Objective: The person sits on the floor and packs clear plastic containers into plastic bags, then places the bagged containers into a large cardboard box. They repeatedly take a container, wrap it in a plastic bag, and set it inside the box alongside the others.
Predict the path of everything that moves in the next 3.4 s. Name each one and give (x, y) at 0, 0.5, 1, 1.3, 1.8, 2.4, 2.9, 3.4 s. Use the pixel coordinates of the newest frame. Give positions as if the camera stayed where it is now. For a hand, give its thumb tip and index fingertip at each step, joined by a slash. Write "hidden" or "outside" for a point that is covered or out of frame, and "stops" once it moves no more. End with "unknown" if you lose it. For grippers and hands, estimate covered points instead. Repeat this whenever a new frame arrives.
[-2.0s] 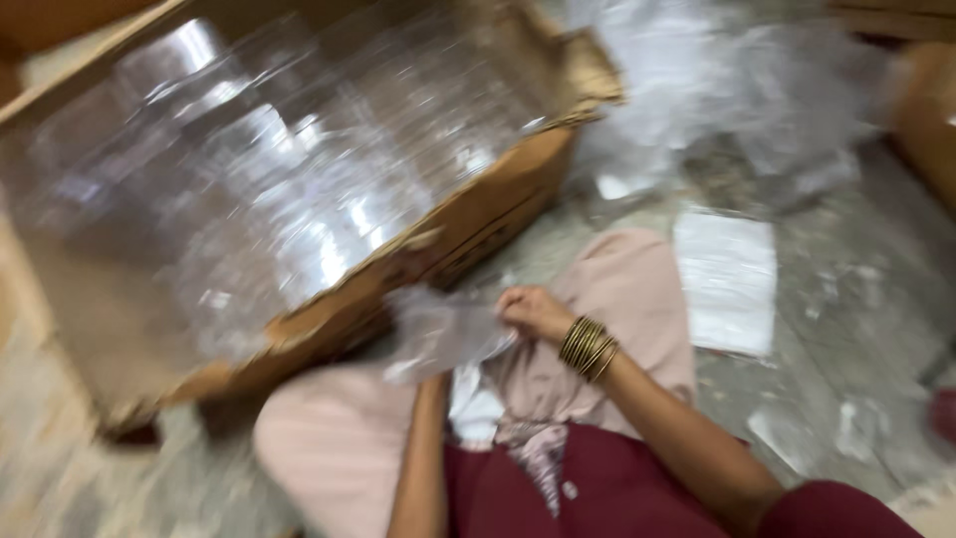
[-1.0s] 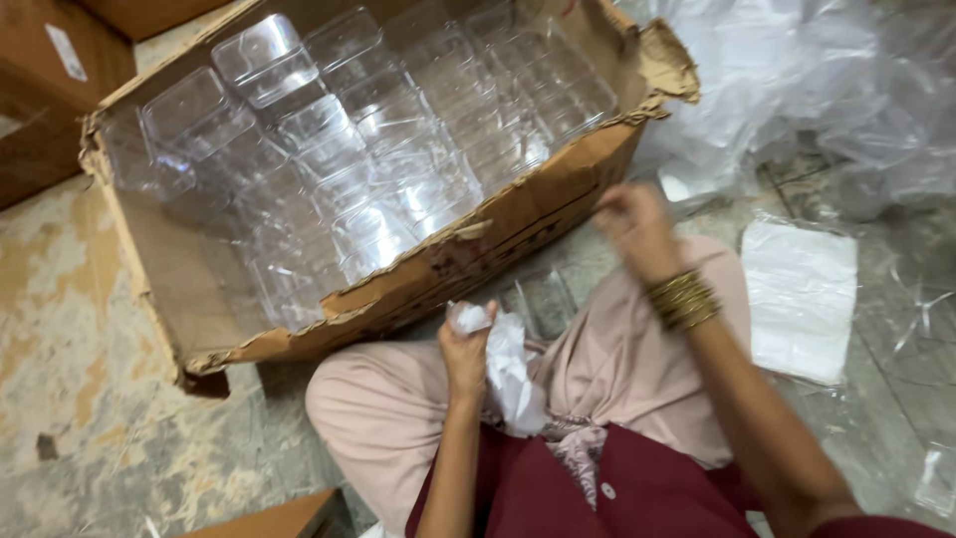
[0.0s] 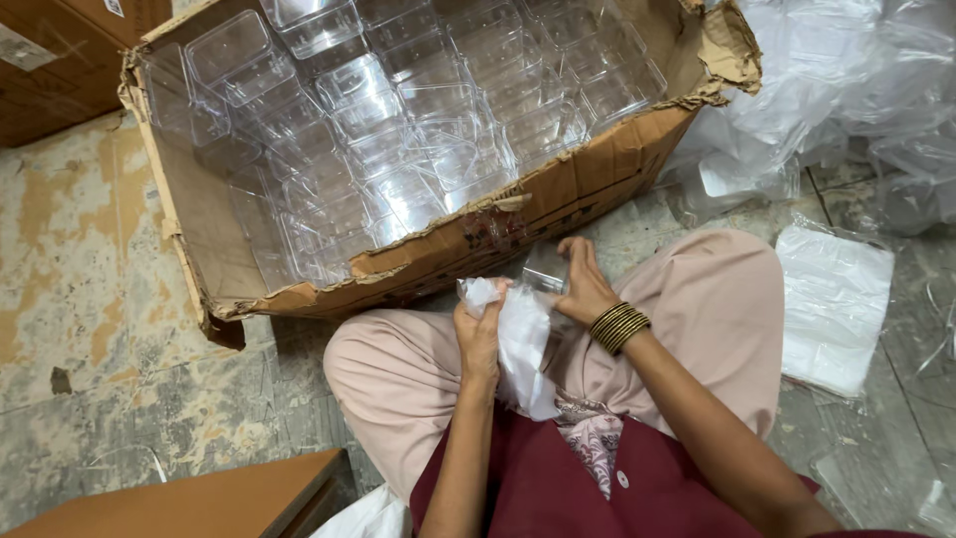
crumpled white plastic bag bunch: (520, 347) (527, 348) (535, 357) (580, 359) (550, 349) (545, 347) (543, 379) (511, 332)
translucent plastic bag: (526, 321) (534, 315) (543, 318) (557, 312) (530, 311) (528, 306) (523, 339) (907, 141)
clear plastic container: (544, 276) (542, 280) (542, 280) (542, 280) (534, 289) (530, 290) hidden hidden
left hand: (502, 289)/(503, 289) (523, 291)/(510, 288) (519, 297)/(521, 295) (544, 323)/(544, 305) (513, 278)/(513, 273) (519, 260)/(509, 264) (526, 274)/(529, 285) (484, 309)/(491, 295)
right hand: (543, 298)/(559, 249) (542, 294)/(544, 283) (571, 276)/(566, 283) (590, 283)/(582, 265) (564, 274)/(550, 253) (548, 288)/(539, 265) (557, 289)/(560, 293) outside

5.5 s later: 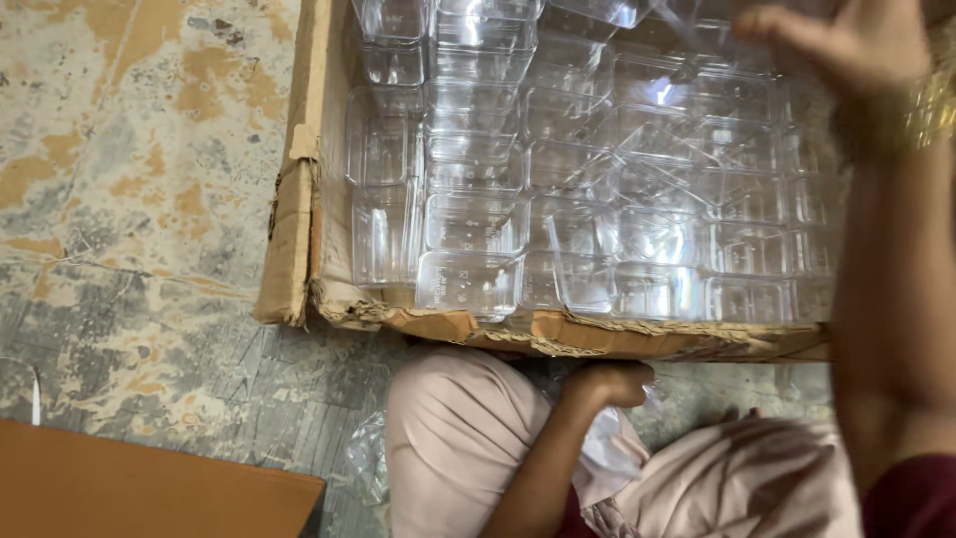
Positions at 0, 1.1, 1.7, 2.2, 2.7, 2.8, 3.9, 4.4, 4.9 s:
crumpled white plastic bag bunch: (606, 445) (626, 474) (608, 472) (614, 486) (616, 470) (615, 470) (615, 472) (625, 471) (622, 469)
clear plastic container: hidden (687, 397) (690, 415) (676, 417) (680, 410) stops
left hand: (635, 394)/(645, 385) (676, 413)/(670, 380) (674, 404)/(665, 386) (670, 387)/(671, 385) (678, 400)/(668, 383) (679, 402)/(667, 384) (674, 377)/(655, 388) (680, 382)/(662, 387) (680, 383)/(665, 384)

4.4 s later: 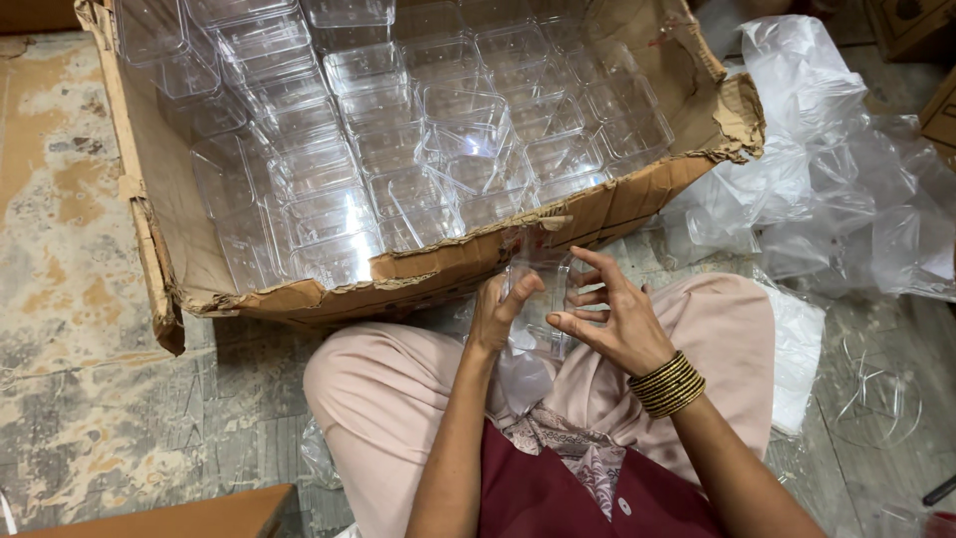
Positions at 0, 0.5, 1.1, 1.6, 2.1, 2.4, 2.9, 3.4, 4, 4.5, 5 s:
clear plastic container: (539, 302) (540, 299) (543, 298) (557, 285) (554, 290) (550, 292) (547, 297) stops
left hand: (529, 277)/(535, 292) (532, 278)/(536, 289) (519, 275)/(538, 285) (517, 293)/(543, 256) (525, 284)/(549, 260) (529, 282)/(542, 242) (546, 285)/(544, 244) (542, 280)/(544, 245) (533, 277)/(541, 249) stops
right hand: (552, 323)/(576, 250) (555, 323)/(575, 250) (555, 322)/(574, 248) (589, 323)/(595, 302) (562, 329)/(591, 286) (573, 323)/(597, 248) (563, 335)/(585, 244) (562, 327)/(581, 249) stops

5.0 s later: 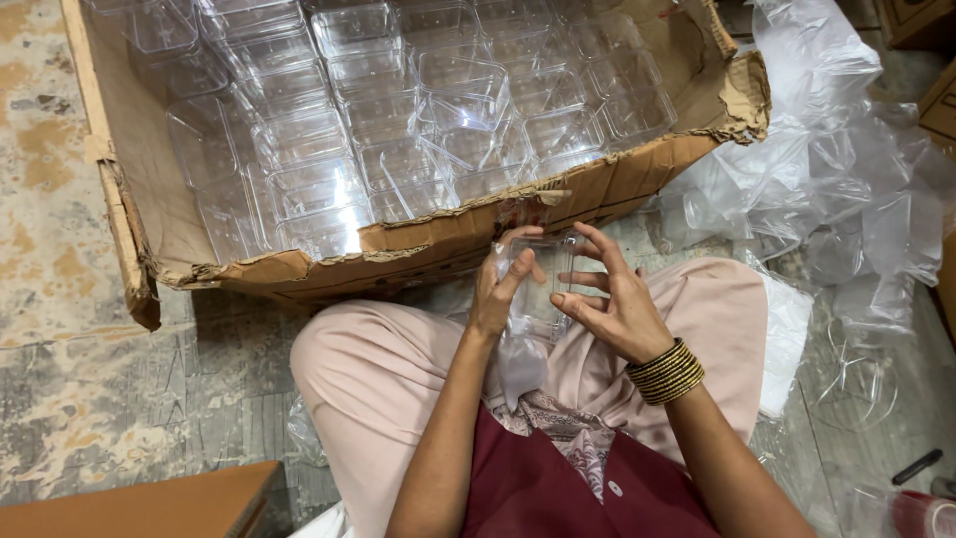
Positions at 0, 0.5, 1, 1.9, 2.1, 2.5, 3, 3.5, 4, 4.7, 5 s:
clear plastic container: (541, 279) (539, 280) (538, 282) (542, 282) (539, 283) (536, 282) (535, 283) (538, 285) (533, 285) stops
left hand: (530, 252)/(538, 230) (531, 254)/(535, 229) (530, 257)/(532, 229) (527, 256)/(532, 231) (528, 255)/(531, 231) (533, 255)/(533, 231) (527, 253)/(534, 236) (526, 252)/(534, 237) (520, 253)/(533, 236) (529, 259)/(530, 257) (533, 260)/(531, 256)
right hand: (556, 303)/(580, 225) (555, 311)/(576, 233) (554, 315)/(574, 235) (561, 309)/(580, 235) (562, 311)/(580, 234) (558, 308)/(580, 229) (557, 308)/(576, 232) (555, 311)/(574, 237) (549, 317)/(570, 238) (542, 317)/(559, 256) (546, 316)/(563, 257)

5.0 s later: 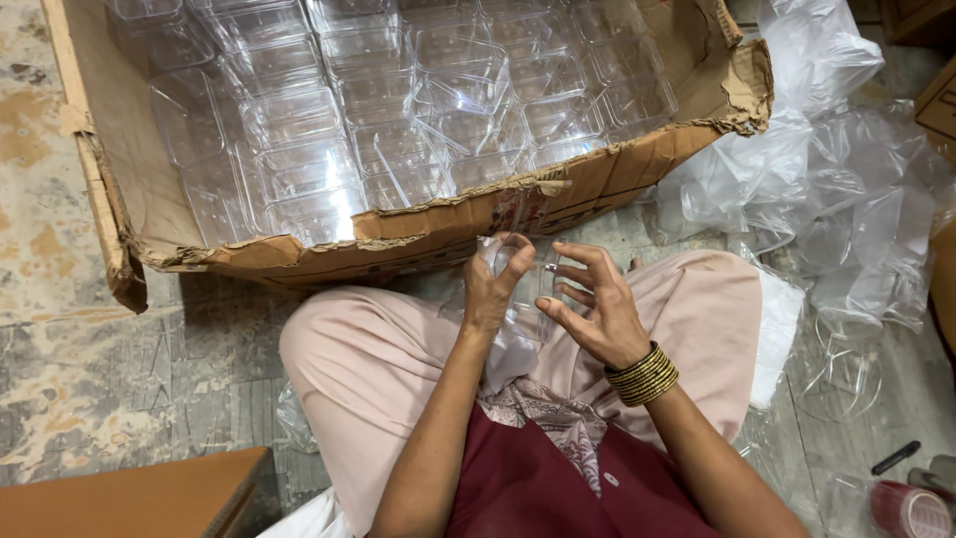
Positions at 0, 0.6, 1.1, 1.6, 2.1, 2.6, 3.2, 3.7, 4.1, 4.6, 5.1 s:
crumpled white plastic bag bunch: (511, 344) (509, 350) (503, 352) (522, 334) (506, 348) (482, 345) (433, 352) (413, 368) (427, 358) (437, 354) (445, 345)
clear plastic container: (526, 281) (539, 272) (560, 291) (533, 285) (528, 294) stops
clear plastic container: (462, 78) (462, 78) (462, 78) (457, 70) (430, 7) (415, 31) (412, 254) (426, 259) (437, 266) (450, 260) (457, 260)
clear plastic container: hidden hidden (463, 128) (463, 128) (456, 99) (437, 114) (437, 114) (419, 141) (414, 139) (412, 148) (446, 104)
left hand: (529, 249)/(526, 245) (519, 241)/(529, 243) (539, 263)/(531, 263) (534, 257)/(519, 260) (540, 283)/(519, 275) (520, 247)/(536, 263) (364, 259)/(431, 221) (392, 292)/(440, 246) (399, 288)/(453, 253) (418, 281)/(457, 248) (434, 278)/(461, 239)
right hand: (541, 306)/(560, 247) (542, 296)/(572, 224) (553, 306)/(551, 259) (488, 123)/(497, 109) (464, 155)/(471, 137) (429, 53)/(436, 44) (469, 202)/(450, 173) (463, 164)/(467, 148) (442, 176)/(413, 138) (443, 185)/(442, 171) (447, 126)/(448, 105)

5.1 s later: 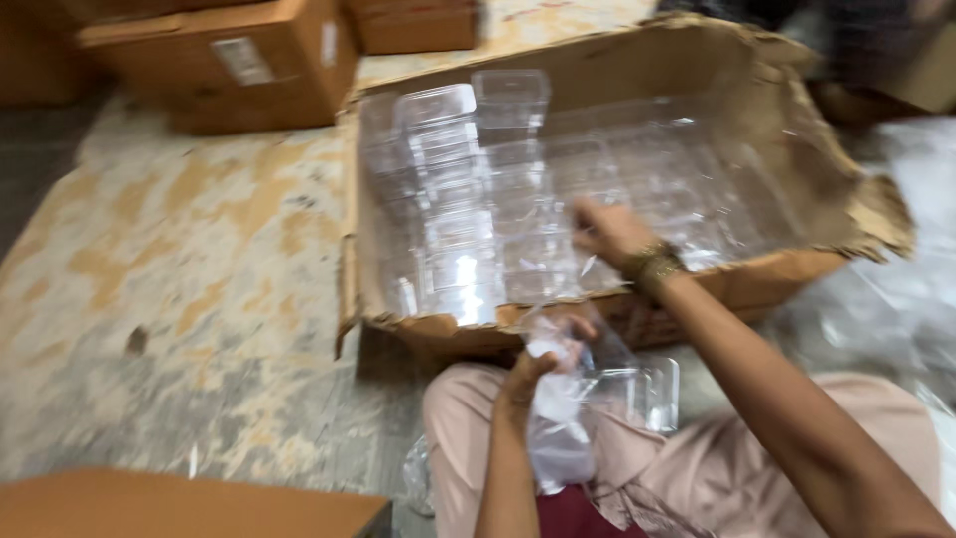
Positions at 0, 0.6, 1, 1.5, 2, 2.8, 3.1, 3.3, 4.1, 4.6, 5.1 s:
crumpled white plastic bag bunch: (557, 423) (575, 422) stops
clear plastic container: (575, 347) (598, 346) (612, 329) (600, 345) stops
left hand: (554, 358)/(579, 332) (591, 361)/(589, 324) (616, 358)/(614, 339) (586, 352)/(600, 332) (588, 358)/(597, 337) (591, 353)/(598, 346) (581, 348)/(596, 349) stops
right hand: (574, 241)/(576, 225) (615, 377)/(628, 338) (633, 360)/(660, 309) (609, 384)/(633, 326) (608, 384)/(631, 287) (608, 376)/(632, 293) (602, 381)/(623, 297) (601, 383)/(625, 299) (606, 379)/(631, 301) (608, 377)/(638, 293) (605, 373)/(629, 294)

